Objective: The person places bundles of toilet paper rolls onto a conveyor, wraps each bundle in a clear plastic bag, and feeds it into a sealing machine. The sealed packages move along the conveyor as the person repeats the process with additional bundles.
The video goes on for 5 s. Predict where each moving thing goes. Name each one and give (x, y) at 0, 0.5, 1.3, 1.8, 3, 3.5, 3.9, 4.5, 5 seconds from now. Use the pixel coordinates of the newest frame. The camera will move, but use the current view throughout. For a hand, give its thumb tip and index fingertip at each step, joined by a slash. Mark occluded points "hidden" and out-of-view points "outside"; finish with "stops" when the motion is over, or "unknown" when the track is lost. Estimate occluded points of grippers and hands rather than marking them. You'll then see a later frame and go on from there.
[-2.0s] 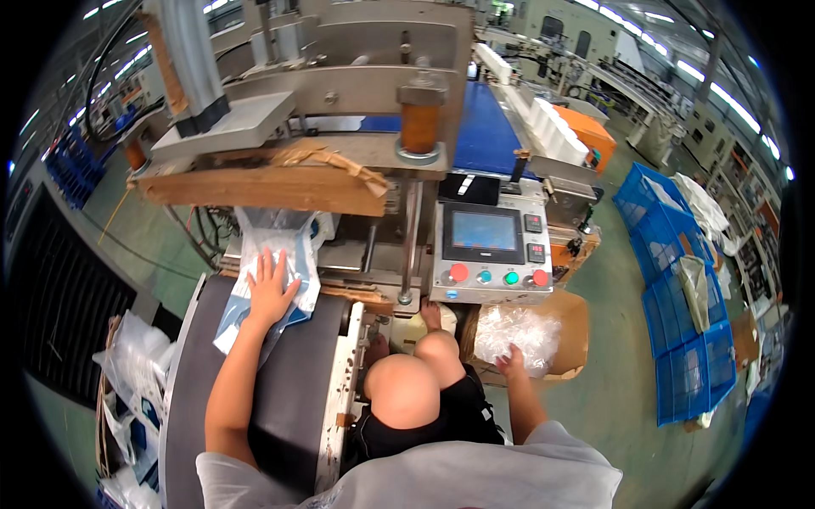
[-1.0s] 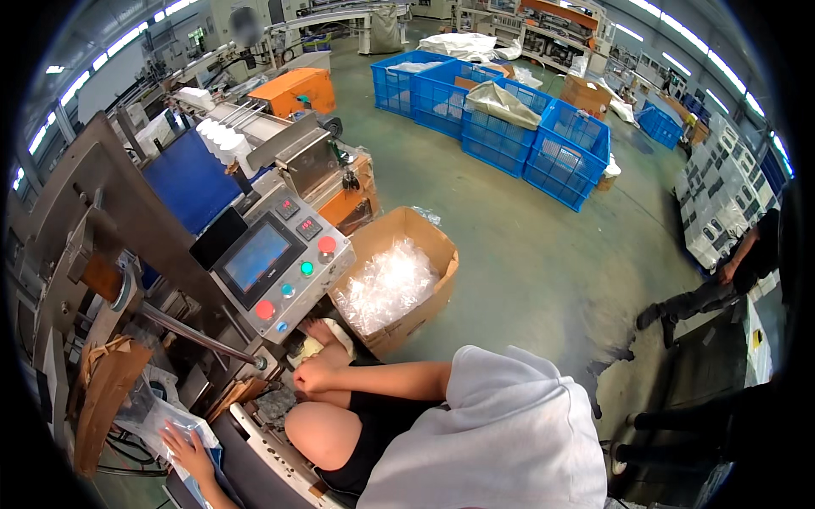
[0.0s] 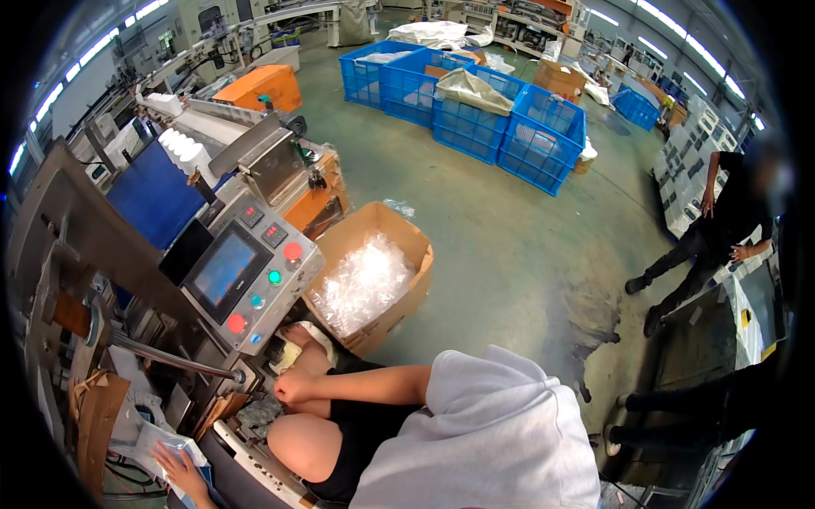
blue-printed plastic bag for toilet rolls: (163, 452) (168, 476) outside outside outside stops
left hand: (178, 451)/(157, 444) (178, 505)/(154, 489) (188, 487)/(158, 478) (217, 505)/(190, 498) (169, 465)/(156, 468) (169, 463)/(161, 470) (170, 462)/(162, 471) stops
right hand: (279, 394)/(286, 395) (283, 400)/(284, 400) (285, 389)/(286, 386) (290, 387)/(289, 385) (283, 397)/(285, 395) (288, 394)/(288, 393) (290, 396)/(291, 396) (302, 387)/(294, 381) (296, 388)/(284, 378)

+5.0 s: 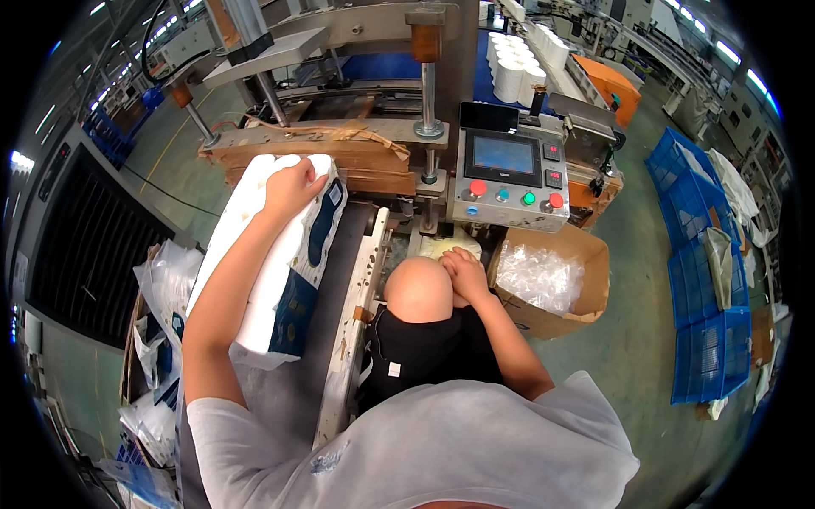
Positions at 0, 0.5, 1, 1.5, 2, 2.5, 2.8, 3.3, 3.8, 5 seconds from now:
blue-printed plastic bag for toilet rolls: hidden hidden hidden hidden (164, 344) (204, 288) (280, 259) (341, 277) (292, 268) (308, 316)
left hand: (324, 179)/(307, 181) (315, 176)/(311, 180) (161, 238)/(139, 223) (152, 361)/(142, 365) (141, 344)/(143, 348) (182, 230)/(190, 225) (288, 193)/(295, 183) (297, 321)/(277, 284) (226, 350)/(232, 320) (280, 244)/(263, 239)
right hand: (446, 266)/(448, 252) (438, 272)/(434, 258) (448, 273)/(445, 255) (442, 271)/(439, 254) (451, 274)/(447, 256) (361, 226)/(348, 221) (361, 241)/(349, 235) (470, 211)/(463, 204) (393, 212)/(393, 204) (345, 228)/(344, 231)

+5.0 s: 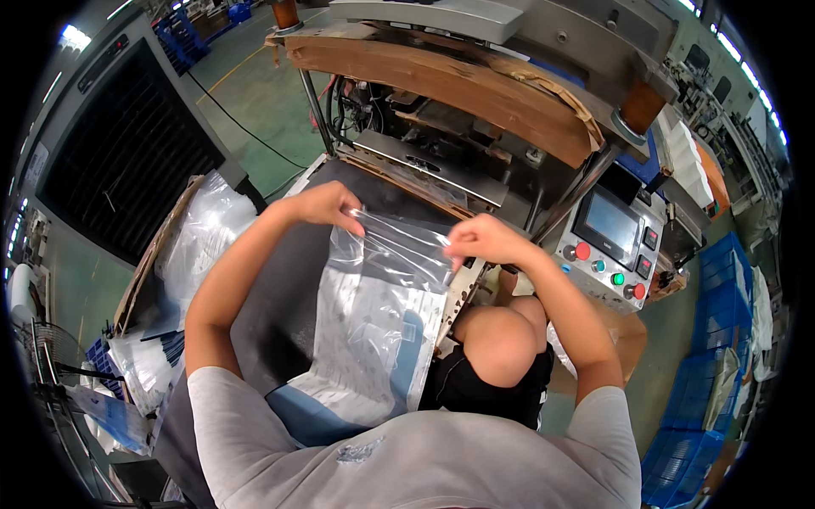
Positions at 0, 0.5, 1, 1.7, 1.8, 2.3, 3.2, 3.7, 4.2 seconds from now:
blue-printed plastic bag for toilet rolls: (369, 331) (381, 259) (387, 221) (379, 223) (386, 226) (382, 224) (370, 221) (350, 250) (329, 281)
left hand: (360, 235)/(339, 221) (375, 109)/(374, 114) (393, 70)/(393, 61) (400, 88)/(397, 73) (413, 109)/(407, 86) unknown
right hand: (447, 250)/(444, 251) (501, 145)/(495, 153) (515, 127)/(518, 122) (506, 122)/(506, 120) (505, 156)/(498, 157) (529, 233)/(501, 238) (553, 309)/(547, 308) (531, 297)/(525, 301) (523, 303)/(523, 295)

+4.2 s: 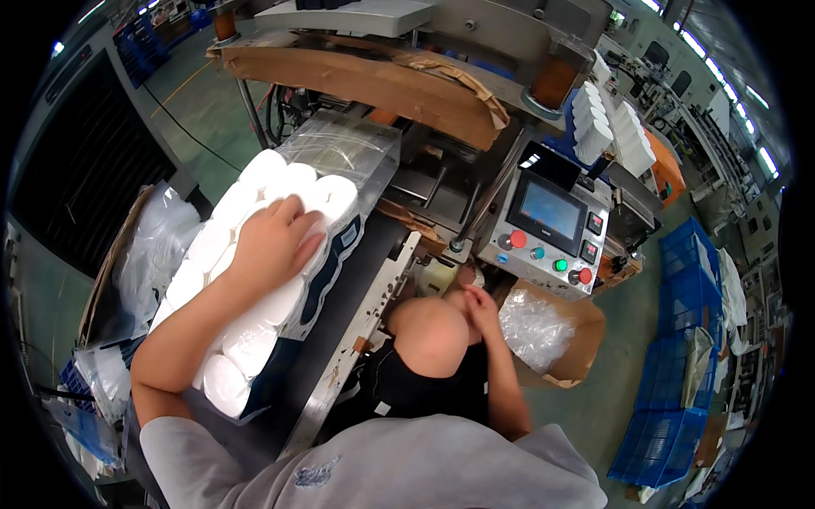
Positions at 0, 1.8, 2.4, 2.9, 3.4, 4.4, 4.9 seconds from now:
blue-printed plastic bag for toilet rolls: (261, 280) (263, 304) (263, 304) (263, 304) (263, 304) (263, 304) hidden
blue-printed plastic bag for toilet rolls: hidden hidden (168, 215) (342, 222) (380, 220) (350, 205) (297, 306)
left hand: (317, 242)/(318, 214) (132, 246)/(111, 233) (133, 161)/(136, 181) (407, 154)/(384, 186) (330, 209)/(333, 165) (308, 181)/(314, 155) (296, 285)/(301, 224)
right hand: (465, 296)/(464, 288) (447, 303)/(448, 285) (464, 271)/(463, 256) (425, 280)/(462, 235) (489, 296)/(494, 296) (487, 267)/(468, 264) (387, 261)/(370, 261)

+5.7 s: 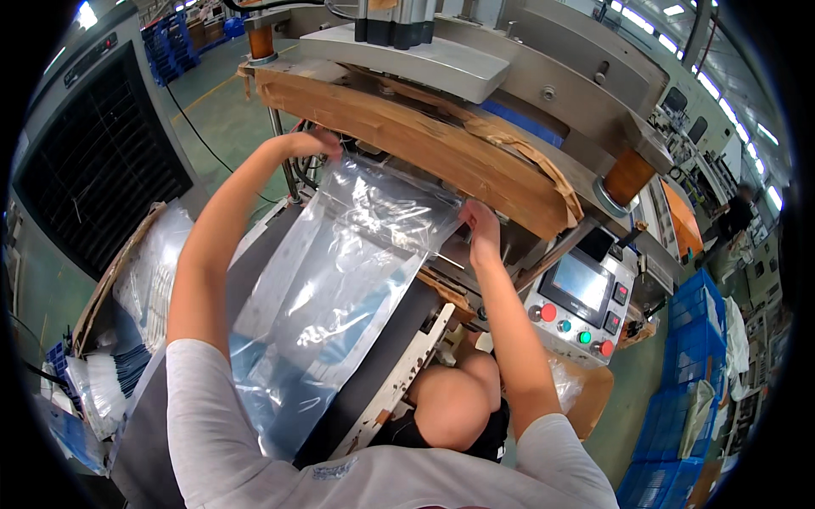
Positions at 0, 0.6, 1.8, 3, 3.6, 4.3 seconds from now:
blue-printed plastic bag for toilet rolls: (334, 293) (348, 279) (339, 270) hidden hidden hidden
left hand: (342, 154)/(337, 158) (370, 133)/(370, 119) (380, 265)/(378, 229) unknown
right hand: (474, 202)/(466, 205) (471, 190)/(487, 180) (491, 324)/(472, 323) (463, 358)/(463, 355) stops

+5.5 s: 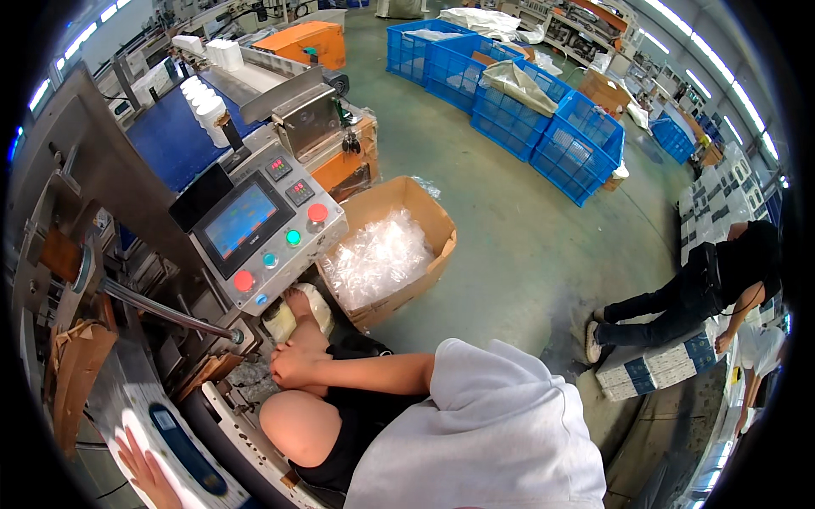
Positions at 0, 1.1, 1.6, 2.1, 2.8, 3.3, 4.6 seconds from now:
blue-printed plastic bag for toilet rolls: (159, 439) (166, 445) hidden hidden hidden hidden outside
left hand: (155, 460)/(135, 443) (193, 486)/(165, 467) unknown
right hand: (278, 377)/(281, 376) (281, 369)/(284, 367) (278, 377)/(281, 370) (276, 369)/(277, 360) (272, 369)/(275, 363) (273, 368)/(276, 362) (236, 400)/(236, 396)

